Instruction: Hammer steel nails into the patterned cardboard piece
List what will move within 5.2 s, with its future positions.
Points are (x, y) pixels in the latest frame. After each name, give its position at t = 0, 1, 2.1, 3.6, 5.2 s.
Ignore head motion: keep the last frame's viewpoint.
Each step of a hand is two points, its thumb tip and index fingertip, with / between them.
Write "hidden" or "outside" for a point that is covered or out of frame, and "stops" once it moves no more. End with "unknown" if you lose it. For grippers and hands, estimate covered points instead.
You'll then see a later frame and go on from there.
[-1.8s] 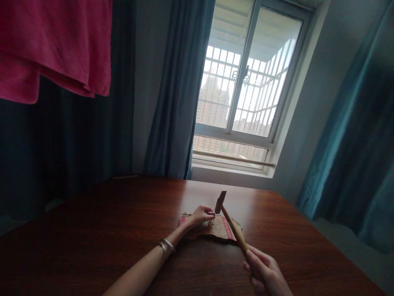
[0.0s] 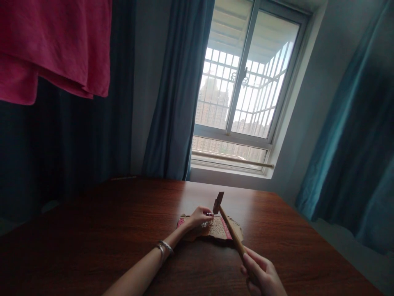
wooden-handled hammer: (231, 229) (242, 225) (253, 233) (255, 239) (255, 239)
left hand: (213, 218)/(213, 218) (213, 218)/(213, 219) (213, 212)/(214, 207) (201, 229)/(205, 217) (197, 223)/(201, 218)
right hand: (243, 252)/(236, 247) (249, 251)/(247, 243) (263, 253)/(261, 245) (215, 228)/(216, 212) (216, 223)/(212, 222)

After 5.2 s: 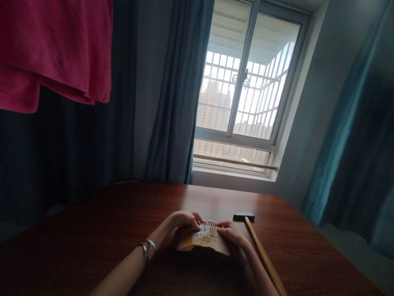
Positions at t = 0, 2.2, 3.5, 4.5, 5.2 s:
wooden-handled hammer: (259, 247) (259, 247) (238, 222) (140, 207) (159, 202)
patterned cardboard piece: (207, 238) (289, 247) (284, 243) (164, 237) (166, 236)
left hand: (197, 230)/(202, 224) (194, 208)/(196, 209) (246, 230)/(244, 210) (147, 209)/(152, 194) (159, 207)/(164, 199)
right hand: (217, 230)/(214, 229) (304, 251)/(307, 252) (281, 253)/(298, 253) (185, 253)/(185, 226) (186, 254)/(186, 226)

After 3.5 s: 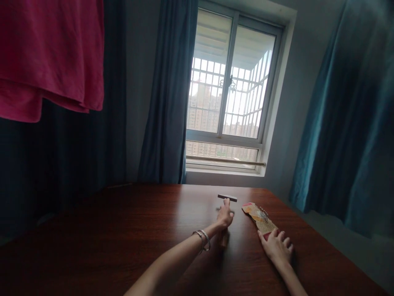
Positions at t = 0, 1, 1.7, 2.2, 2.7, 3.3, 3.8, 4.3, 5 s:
wooden-handled hammer: (226, 210) (135, 205) (153, 200) (153, 201) (147, 203) stops
patterned cardboard piece: (262, 222) (157, 224) (160, 223) stops
left hand: (233, 217)/(231, 200) (141, 207)/(146, 193) (153, 205)/(158, 197) (153, 204)/(157, 199) (155, 204)/(159, 205) (158, 215)/(162, 216) (158, 223)/(161, 220) (158, 221)/(159, 221) (161, 214)/(160, 216)
right hand: (261, 232)/(276, 231) (177, 238)/(177, 218) (178, 239)/(178, 217) (181, 225)/(179, 219) (179, 221)/(179, 222) (170, 205)/(166, 210) (168, 221)/(170, 221) (170, 218)/(169, 221) (171, 215)/(172, 218)

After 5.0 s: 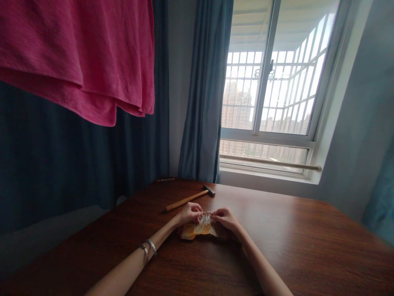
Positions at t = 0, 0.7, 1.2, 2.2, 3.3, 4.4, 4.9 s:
steel nail: (203, 216) (200, 205) (203, 209) (203, 209) hidden hidden hidden
steel nail: (212, 217) (216, 210) (213, 211) hidden hidden hidden hidden
steel nail: hidden hidden hidden hidden hidden (205, 219) (201, 211)
steel nail: hidden hidden hidden hidden hidden (210, 218) (215, 210)
right hand: (213, 216)/(214, 218) (218, 210)/(214, 210) (218, 210)/(214, 209) (212, 215)/(212, 216) unknown

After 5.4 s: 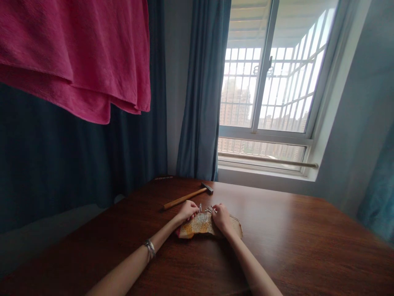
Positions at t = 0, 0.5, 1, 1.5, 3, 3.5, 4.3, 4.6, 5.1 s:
patterned cardboard piece: (206, 226) (206, 226) (206, 226) (206, 226) (209, 225) (206, 234) (205, 240) (205, 241) (217, 243)
left hand: (200, 209)/(199, 213) (203, 216)/(204, 217) (204, 217)/(205, 218) (204, 209)/(203, 212) (204, 214)/(199, 216) (206, 226)/(200, 219) (204, 230)/(205, 223) (204, 230)/(205, 223) (216, 232)/(214, 228)
right hand: (215, 209)/(212, 212) (209, 218)/(207, 218) (209, 218)/(207, 219) (210, 212)/(209, 213) (221, 215)/(226, 210) (218, 226)/(223, 221) (218, 232)/(223, 223) (218, 231)/(223, 224) (231, 233)/(234, 227)

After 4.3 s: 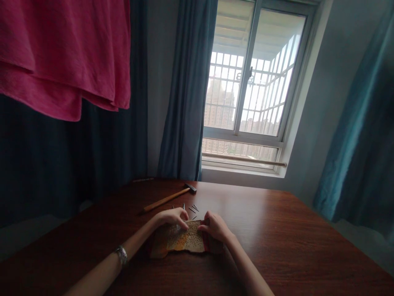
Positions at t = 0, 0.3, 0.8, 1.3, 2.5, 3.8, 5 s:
patterned cardboard piece: (187, 238) (187, 239) (198, 239) (231, 234) (227, 237) (221, 225) (218, 223)
left hand: (186, 229)/(187, 222) (186, 229)/(187, 223) (198, 228)/(196, 225) (228, 224)/(227, 222) unknown
right hand: (199, 229)/(205, 221) (199, 229)/(205, 221) (211, 228)/(215, 223) (242, 223)/(240, 220) (241, 227)/(237, 224) (232, 216)/(229, 214) (221, 218)/(221, 215)

